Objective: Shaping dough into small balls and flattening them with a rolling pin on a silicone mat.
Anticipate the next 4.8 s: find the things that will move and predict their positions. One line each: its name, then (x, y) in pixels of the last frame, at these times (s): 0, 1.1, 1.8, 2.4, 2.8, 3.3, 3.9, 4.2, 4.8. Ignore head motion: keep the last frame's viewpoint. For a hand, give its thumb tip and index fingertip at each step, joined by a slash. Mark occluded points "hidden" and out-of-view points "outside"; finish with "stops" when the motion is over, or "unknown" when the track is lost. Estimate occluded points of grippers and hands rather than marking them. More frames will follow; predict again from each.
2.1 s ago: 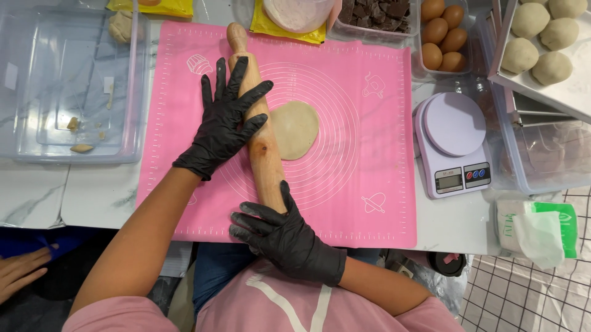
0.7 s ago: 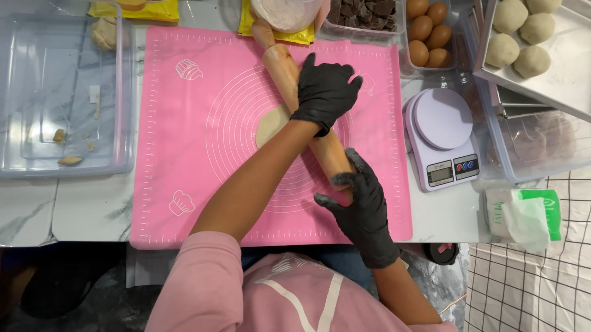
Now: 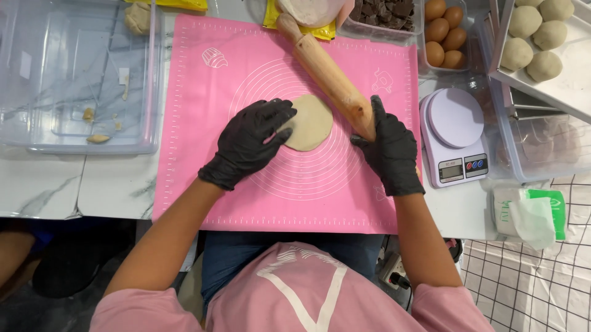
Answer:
wooden rolling pin: (339, 90) (297, 121) (297, 118) (294, 114) (299, 123) (305, 127) (303, 126) stops
left hand: (291, 131)/(294, 110) (270, 151)/(252, 107) (275, 150)/(251, 102) (270, 140)/(246, 96) (276, 155)/(254, 116) (289, 167)/(266, 123) (265, 140)/(264, 123) (259, 128)/(256, 114) (283, 143)/(263, 109)
right hand: (352, 141)/(375, 100) (333, 74)/(342, 85) (333, 71)/(344, 78) (335, 66)/(342, 76) (341, 76)/(348, 83) (334, 75)/(343, 83) (344, 82)/(347, 84) (339, 79)/(345, 87) (341, 84)/(344, 86)

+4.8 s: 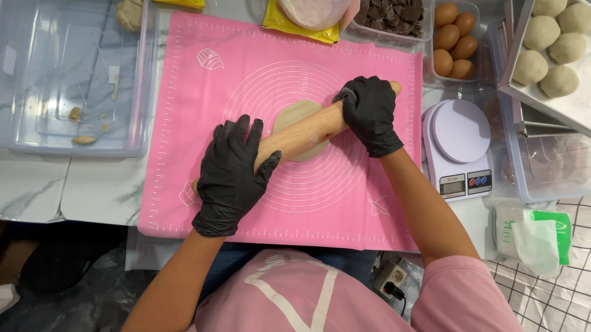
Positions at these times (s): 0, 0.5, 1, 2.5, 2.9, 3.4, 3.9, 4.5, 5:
wooden rolling pin: (300, 136) (308, 151) (310, 156) (298, 140) (295, 145) (295, 152) (293, 160) (291, 153) (287, 120)
left hand: (280, 155)/(261, 120) (296, 182)/(273, 137) (304, 197)/(282, 148) (282, 154)/(256, 117) (280, 155)/(259, 125) (255, 129)/(251, 112) (246, 145)/(244, 114) (254, 128)/(245, 103) (273, 78)/(259, 53)
right hand: (345, 93)/(348, 94) (350, 115)/(351, 112) (353, 115)/(352, 113) (347, 112)/(354, 117) (343, 118)/(350, 124) (343, 132)/(350, 133) (348, 153)/(351, 148) (333, 137)/(339, 140) (320, 81)/(330, 85)

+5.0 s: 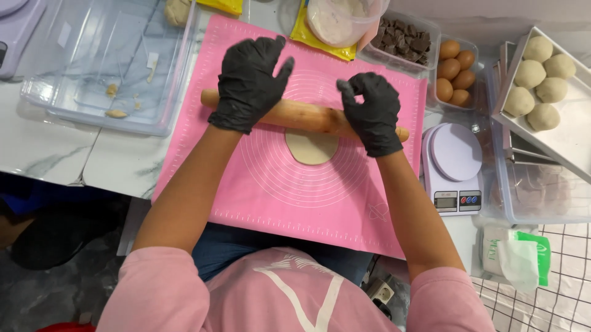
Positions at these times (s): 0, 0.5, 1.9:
wooden rolling pin: (306, 116) (301, 96) (329, 138)
left hand: (299, 77)/(290, 53) (284, 106)/(300, 76) (336, 226)/(332, 167)
right hand: (339, 86)/(348, 90) (331, 142)/(337, 101) (321, 90)/(331, 57)

